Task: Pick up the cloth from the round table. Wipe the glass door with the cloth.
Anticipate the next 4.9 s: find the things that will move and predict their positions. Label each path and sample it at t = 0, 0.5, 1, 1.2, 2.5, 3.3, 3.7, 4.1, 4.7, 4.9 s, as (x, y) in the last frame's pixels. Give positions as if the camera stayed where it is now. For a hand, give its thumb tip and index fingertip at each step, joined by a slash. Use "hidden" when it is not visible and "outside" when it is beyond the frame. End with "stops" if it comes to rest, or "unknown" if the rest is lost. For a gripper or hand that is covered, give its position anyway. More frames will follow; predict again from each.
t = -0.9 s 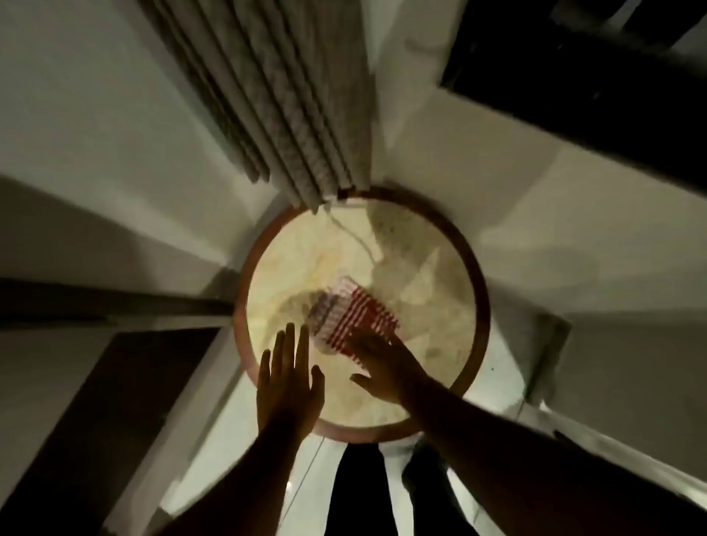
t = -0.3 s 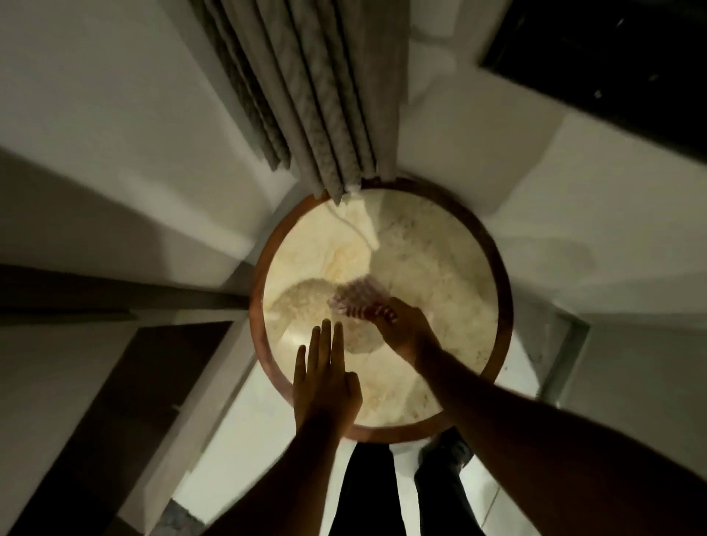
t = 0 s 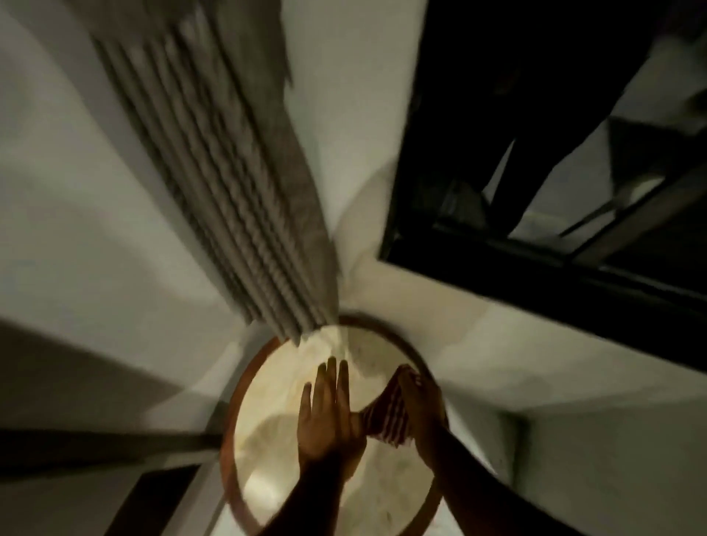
red and white checkered cloth: (390, 411) outside hidden hidden hidden hidden hidden hidden hidden hidden
left hand: (357, 404)/(339, 358) (668, 233)/(702, 141) unknown
right hand: (399, 375)/(396, 382) outside unknown

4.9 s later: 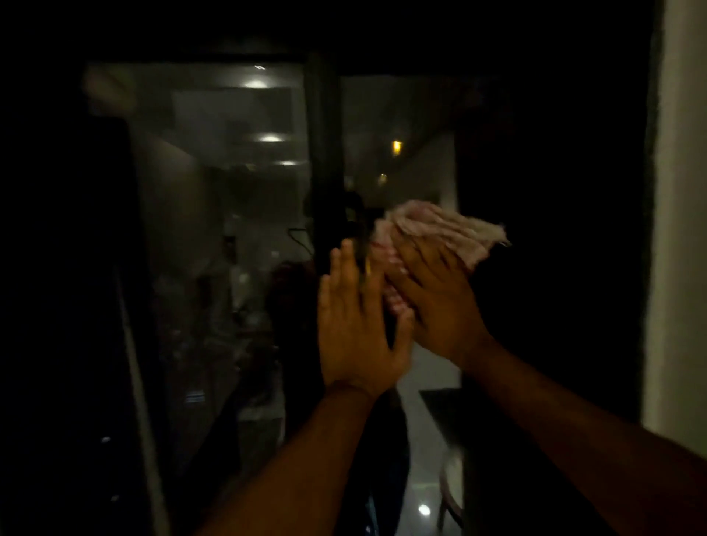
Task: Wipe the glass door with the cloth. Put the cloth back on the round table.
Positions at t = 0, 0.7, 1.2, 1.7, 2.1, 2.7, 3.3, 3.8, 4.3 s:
red and white checkered cloth: (431, 243) (306, 174) (234, 365) (158, 266) (269, 244) (254, 470) (233, 162) outside hidden
left hand: (400, 306)/(367, 256) (165, 268)/(135, 203) (73, 282)/(35, 215) (62, 283)/(22, 214) (51, 283)/(18, 216) (53, 289)/(23, 223) (63, 294)/(40, 227) outside unknown
right hand: (392, 296)/(381, 253) (263, 232)/(244, 172) (235, 402)/(199, 389) (149, 328)/(114, 285) (240, 294)/(230, 243) (285, 528)/(234, 498) (205, 192)/(193, 155) outside unknown

